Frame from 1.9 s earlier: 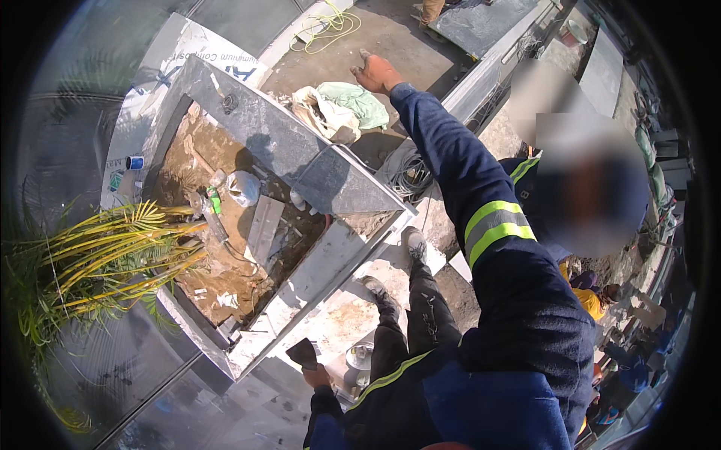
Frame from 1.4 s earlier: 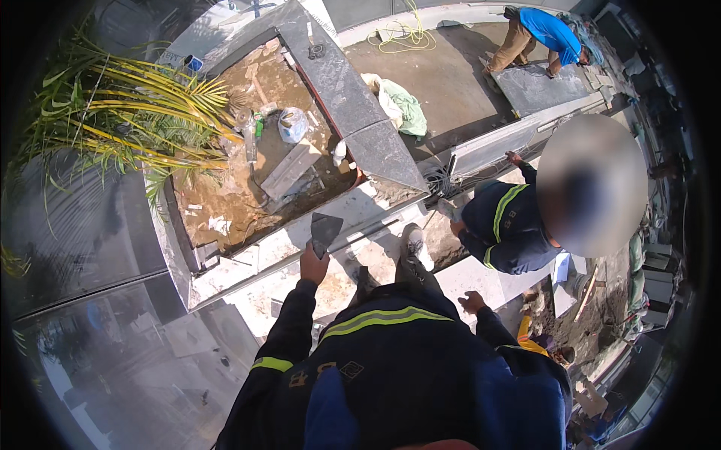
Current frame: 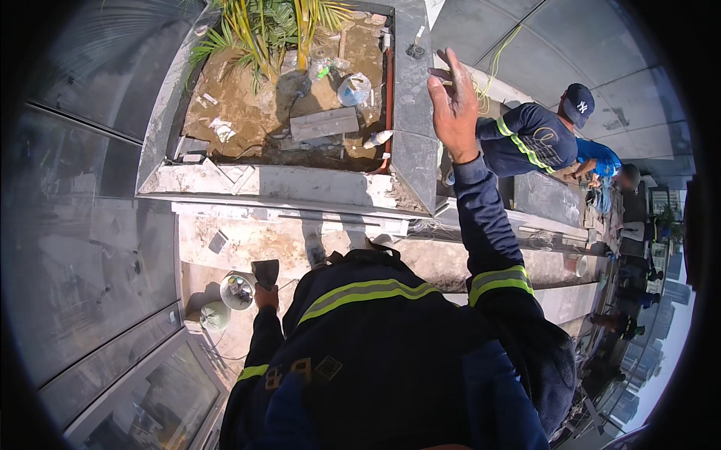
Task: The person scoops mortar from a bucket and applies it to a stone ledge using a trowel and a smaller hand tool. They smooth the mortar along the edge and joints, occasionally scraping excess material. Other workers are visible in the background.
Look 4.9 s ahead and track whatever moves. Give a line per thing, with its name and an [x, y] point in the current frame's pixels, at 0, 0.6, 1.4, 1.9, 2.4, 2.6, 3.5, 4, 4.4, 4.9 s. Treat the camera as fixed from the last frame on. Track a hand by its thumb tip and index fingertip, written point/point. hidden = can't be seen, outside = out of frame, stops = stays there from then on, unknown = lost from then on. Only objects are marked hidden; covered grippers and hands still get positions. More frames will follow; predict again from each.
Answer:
metal putty knives: [266, 274] [266, 249] [249, 288] [345, 192] [404, 192] [413, 152] [413, 141] [420, 143] [418, 141] [411, 145]
left hand: [273, 287]/[257, 284] [265, 261]/[254, 257] [254, 297]/[241, 296] [322, 210]/[333, 210] [355, 233]/[349, 228] [353, 204]/[349, 197] [385, 165]/[386, 159] [322, 147]/[311, 139] [328, 160]/[319, 155] [325, 163]/[319, 161]
right hand: [424, 86]/[437, 58] [441, 302]/[442, 303] [414, 290]/[421, 288] [333, 217]/[343, 207] [400, 205]/[403, 209] [410, 167]/[415, 170] [411, 162]/[420, 150] stops

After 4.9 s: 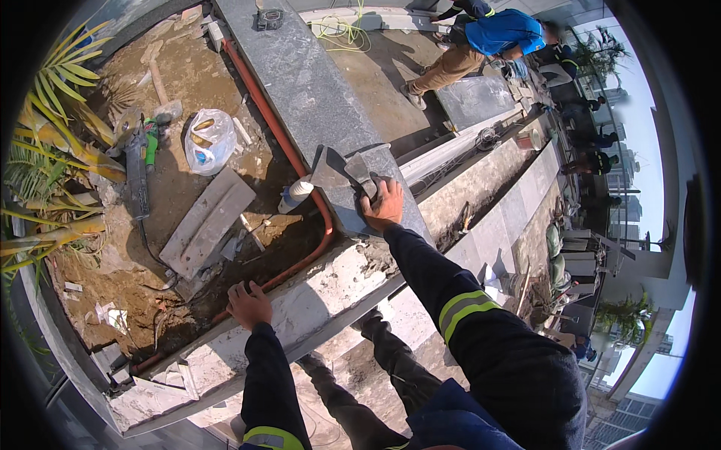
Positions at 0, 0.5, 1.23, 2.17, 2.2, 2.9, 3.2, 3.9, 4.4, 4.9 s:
metal putty knives: [347, 174] [342, 178] [337, 181] [336, 184] [335, 185] [337, 181] stops

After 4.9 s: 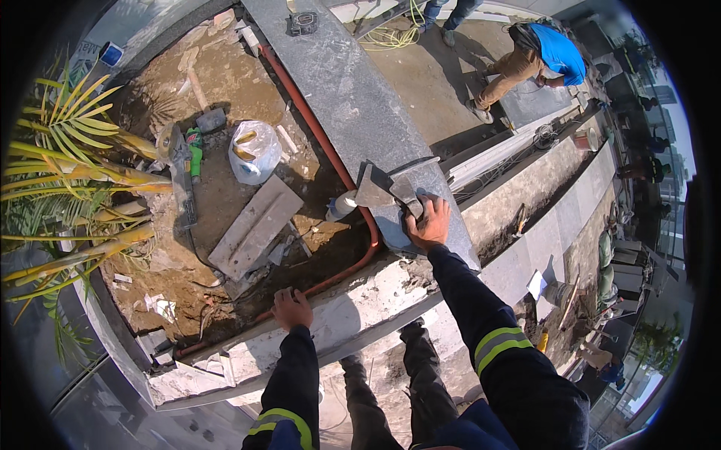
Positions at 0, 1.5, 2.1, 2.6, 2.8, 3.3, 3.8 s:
metal putty knives: [388, 189] [256, 274] [227, 305] [249, 309] [211, 288] hidden hidden
left hand: [296, 291]/[290, 290] [401, 440]/[399, 439] [366, 434]/[376, 431] [325, 428]/[330, 421] [330, 435]/[334, 431] [300, 440]/[299, 436] outside
right hand: [409, 215]/[419, 196] [278, 288]/[284, 273] [244, 327]/[253, 316] [269, 323]/[277, 312] [228, 304]/[240, 287] [38, 243]/[37, 204] outside

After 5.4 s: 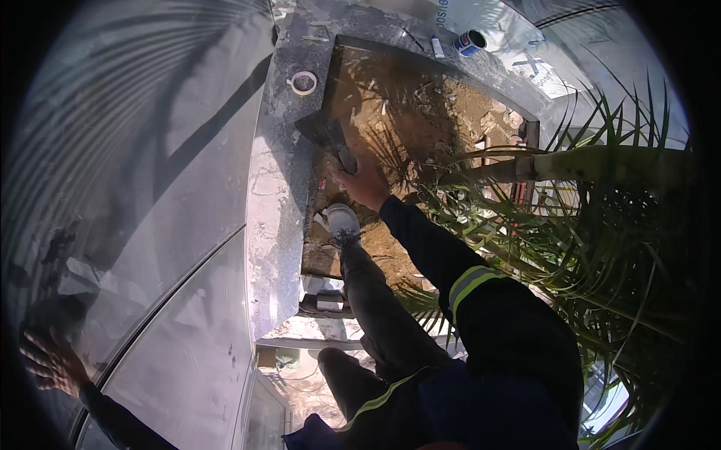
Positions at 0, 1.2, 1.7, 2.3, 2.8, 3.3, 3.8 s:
metal putty knives: [327, 136] [472, 127] [467, 133] hidden hidden [491, 97] hidden
open blue tin can: [470, 43] [470, 43] [470, 43] [470, 43] [469, 38] [505, 116] [447, 41]
small white tube with blue cap: [437, 47] [437, 47] [437, 47] [437, 47] [425, 36] [426, 15] [389, 25]
right hand: [329, 175]/[336, 171] [466, 130]/[465, 135] [459, 126]/[456, 133] [467, 58]/[494, 55] [464, 41]/[482, 29] [497, 110]/[516, 107] [452, 49]/[459, 25]

